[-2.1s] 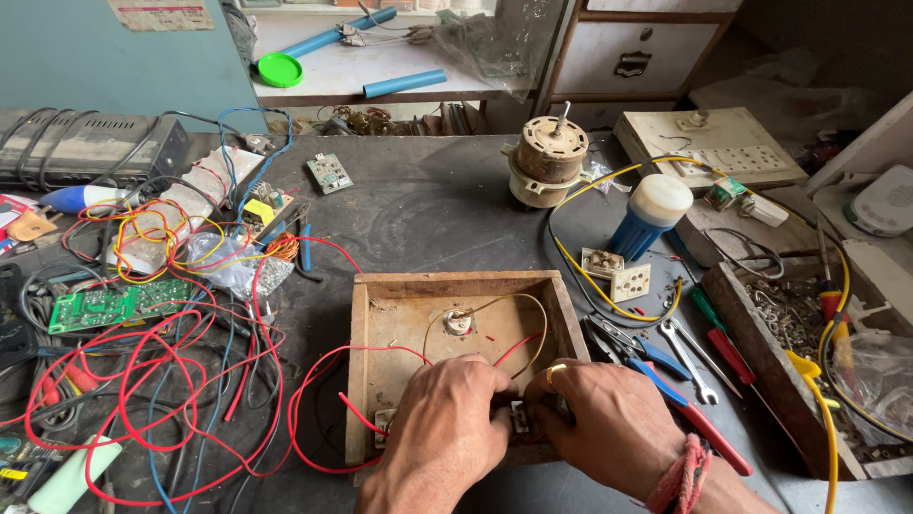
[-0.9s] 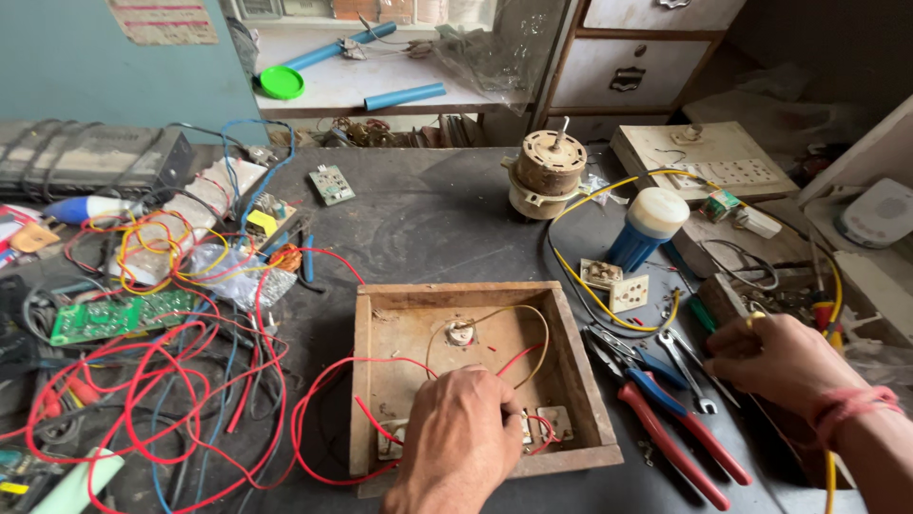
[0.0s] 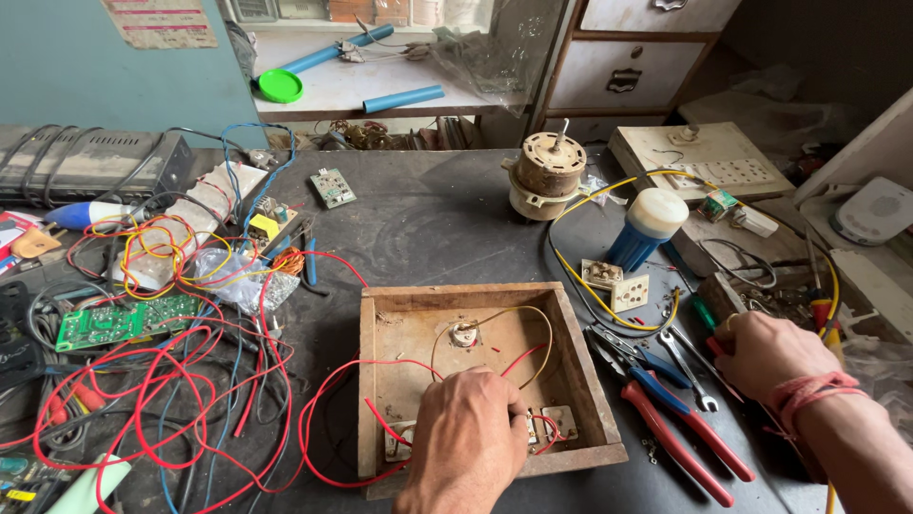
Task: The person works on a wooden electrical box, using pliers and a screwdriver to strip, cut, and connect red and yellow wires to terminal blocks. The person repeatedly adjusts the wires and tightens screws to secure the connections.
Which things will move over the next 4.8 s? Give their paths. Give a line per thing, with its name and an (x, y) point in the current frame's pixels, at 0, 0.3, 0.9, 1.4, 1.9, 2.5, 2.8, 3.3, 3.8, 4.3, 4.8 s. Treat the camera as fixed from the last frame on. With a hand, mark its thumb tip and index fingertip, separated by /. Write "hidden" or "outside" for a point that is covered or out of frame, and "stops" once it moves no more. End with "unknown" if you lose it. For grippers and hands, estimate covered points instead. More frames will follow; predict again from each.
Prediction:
red-handled screwdriver: (720, 353) (696, 358) (601, 373) (567, 389) (560, 389) (559, 411) (548, 421) (557, 423) (560, 409) (565, 405) (557, 410)
right hand: (724, 360)/(720, 339) (703, 369)/(707, 348) (592, 378)/(583, 323) (597, 384)/(578, 323) (587, 393)/(565, 348) (584, 403)/(573, 348) (578, 404)/(569, 352) (582, 400)/(573, 344) (590, 391)/(575, 334) (575, 396)/(569, 342) (571, 400)/(566, 343)

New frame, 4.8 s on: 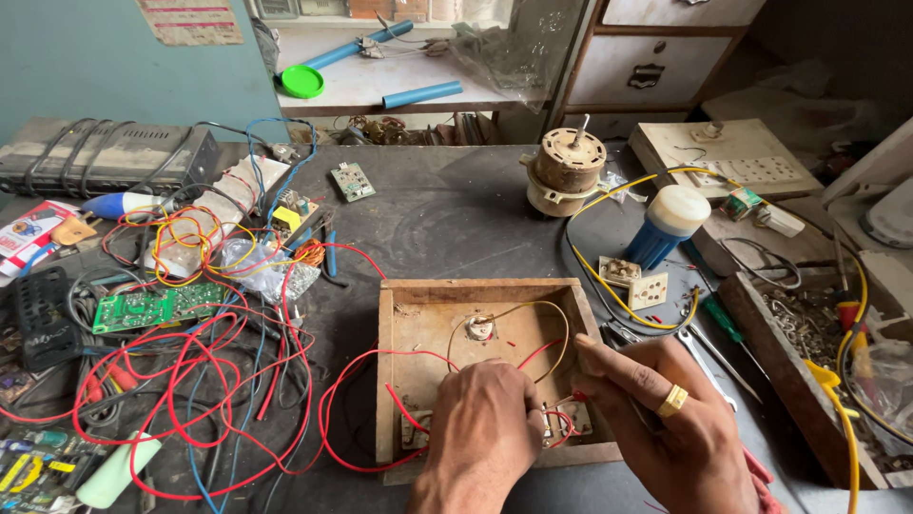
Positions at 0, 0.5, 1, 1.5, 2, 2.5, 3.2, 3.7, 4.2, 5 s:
red-handled screwdriver: (578, 394) (578, 394) (581, 392) (575, 391) (609, 425) (647, 463) stops
red-handled pliers: (755, 464) (755, 464) (755, 464) (755, 464) (755, 464) (755, 464) (671, 401) (713, 374) (553, 473) (544, 461)
left hand: (529, 409)/(530, 410) (535, 410)/(534, 412) (531, 412)/(532, 413) (532, 410)/(530, 417) (508, 376)/(500, 369) (504, 432)/(507, 424) (492, 417)/(487, 414) (493, 401)/(482, 403) stops
right hand: (589, 389)/(586, 333) (596, 390)/(588, 336) (597, 386)/(586, 337) (594, 385)/(580, 331) (658, 326)/(655, 313) (617, 380)/(604, 364) (676, 445)/(691, 403) (711, 390)/(733, 408) (667, 406)/(662, 407) (533, 413)/(522, 417)

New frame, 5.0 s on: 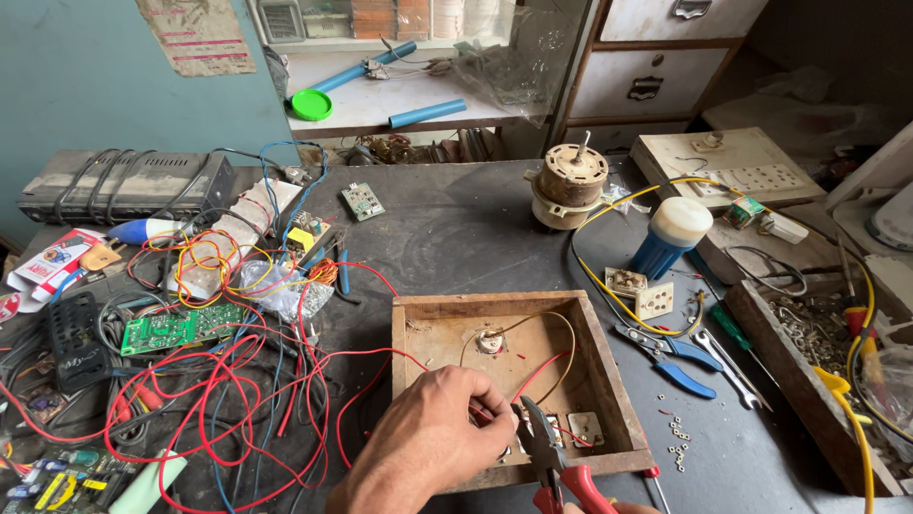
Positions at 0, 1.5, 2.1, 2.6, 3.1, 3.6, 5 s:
red-handled pliers: (556, 474) (592, 458) (682, 373) (680, 372) (687, 394) stops
blue-handled wire stripper: (671, 356) (671, 356) (671, 356) (671, 356) (671, 356) (705, 352) (650, 391)
left hand: (503, 416)/(493, 419) (447, 339)/(436, 342) (519, 440)/(497, 406) (502, 398)/(490, 410) (556, 412)/(544, 422) (567, 414)/(552, 410) (551, 406)/(543, 395)
right hand: (544, 425)/(533, 430) (553, 419)/(542, 421) (672, 422)/(724, 407) (646, 433)/(631, 395) (724, 361)/(727, 350) (698, 364)/(690, 336) (652, 417)/(644, 359)

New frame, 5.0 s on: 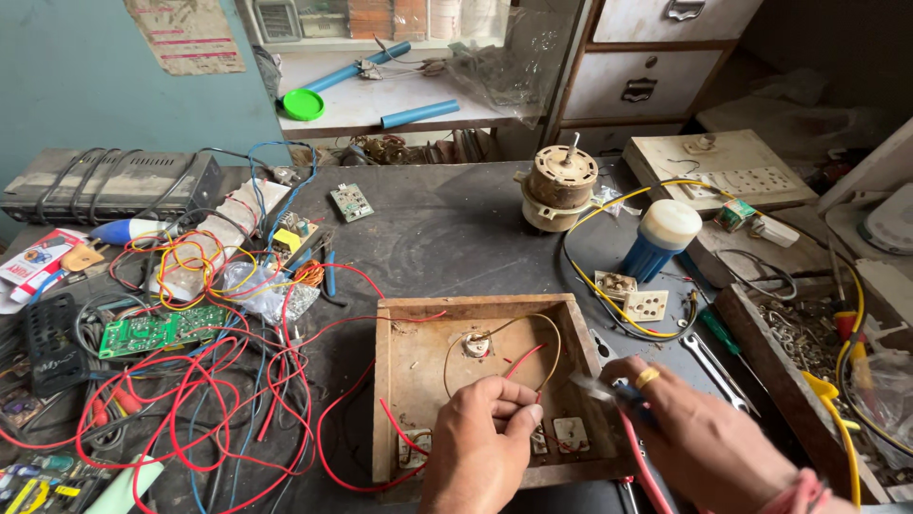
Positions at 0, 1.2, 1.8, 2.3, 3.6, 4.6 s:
blue-handled wire stripper: (625, 395) (587, 411) (583, 412) hidden (680, 404) (680, 404)
left hand: (534, 408)/(527, 397) (535, 412)/(529, 413) (533, 406)/(527, 407) (538, 417)/(527, 419) (494, 420)/(493, 404) (508, 424)/(500, 423)
right hand: (637, 419)/(630, 361) (605, 448)/(597, 382) (564, 430)/(587, 390) (623, 352)/(637, 334) (547, 434)/(545, 407) (552, 438)/(538, 424)

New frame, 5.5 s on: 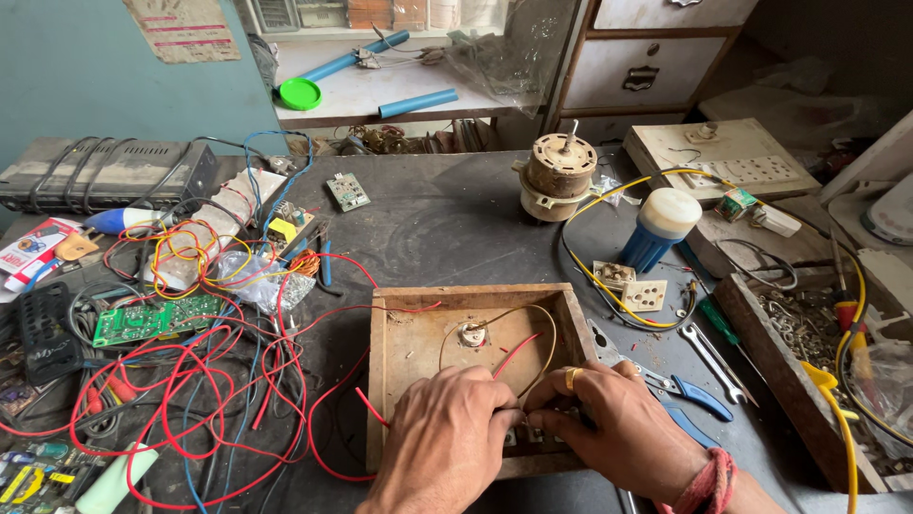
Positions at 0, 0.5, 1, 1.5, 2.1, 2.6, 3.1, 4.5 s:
left hand: (513, 414)/(502, 410) (501, 417)/(496, 406) (498, 419)/(494, 410) (497, 417)/(495, 406) (489, 427)/(498, 404) (507, 418)/(506, 409) (503, 397)/(489, 406) (493, 411)/(504, 379)

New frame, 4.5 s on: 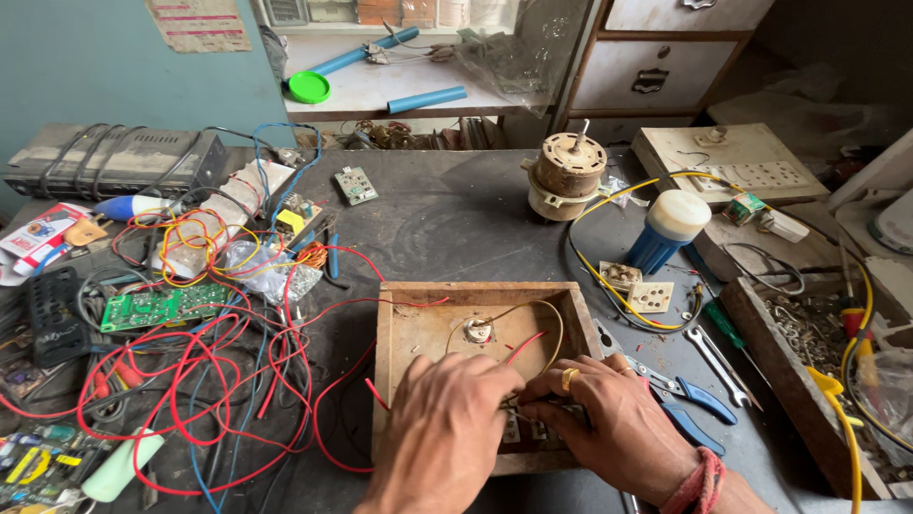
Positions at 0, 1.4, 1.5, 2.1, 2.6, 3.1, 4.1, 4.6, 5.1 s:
left hand: (500, 405)/(512, 374) (510, 425)/(499, 410) (510, 430)/(497, 417) (519, 430)/(512, 410) (515, 435)/(503, 418) (512, 430)/(497, 419) (493, 427)/(493, 418) (494, 427)/(490, 422) (497, 433)/(498, 413)
right hand: (536, 414)/(527, 403) (561, 431)/(539, 410) (561, 431)/(538, 410) (563, 435)/(541, 415) (563, 434)/(540, 413) (561, 436)/(538, 413) (551, 437)/(525, 421) stops

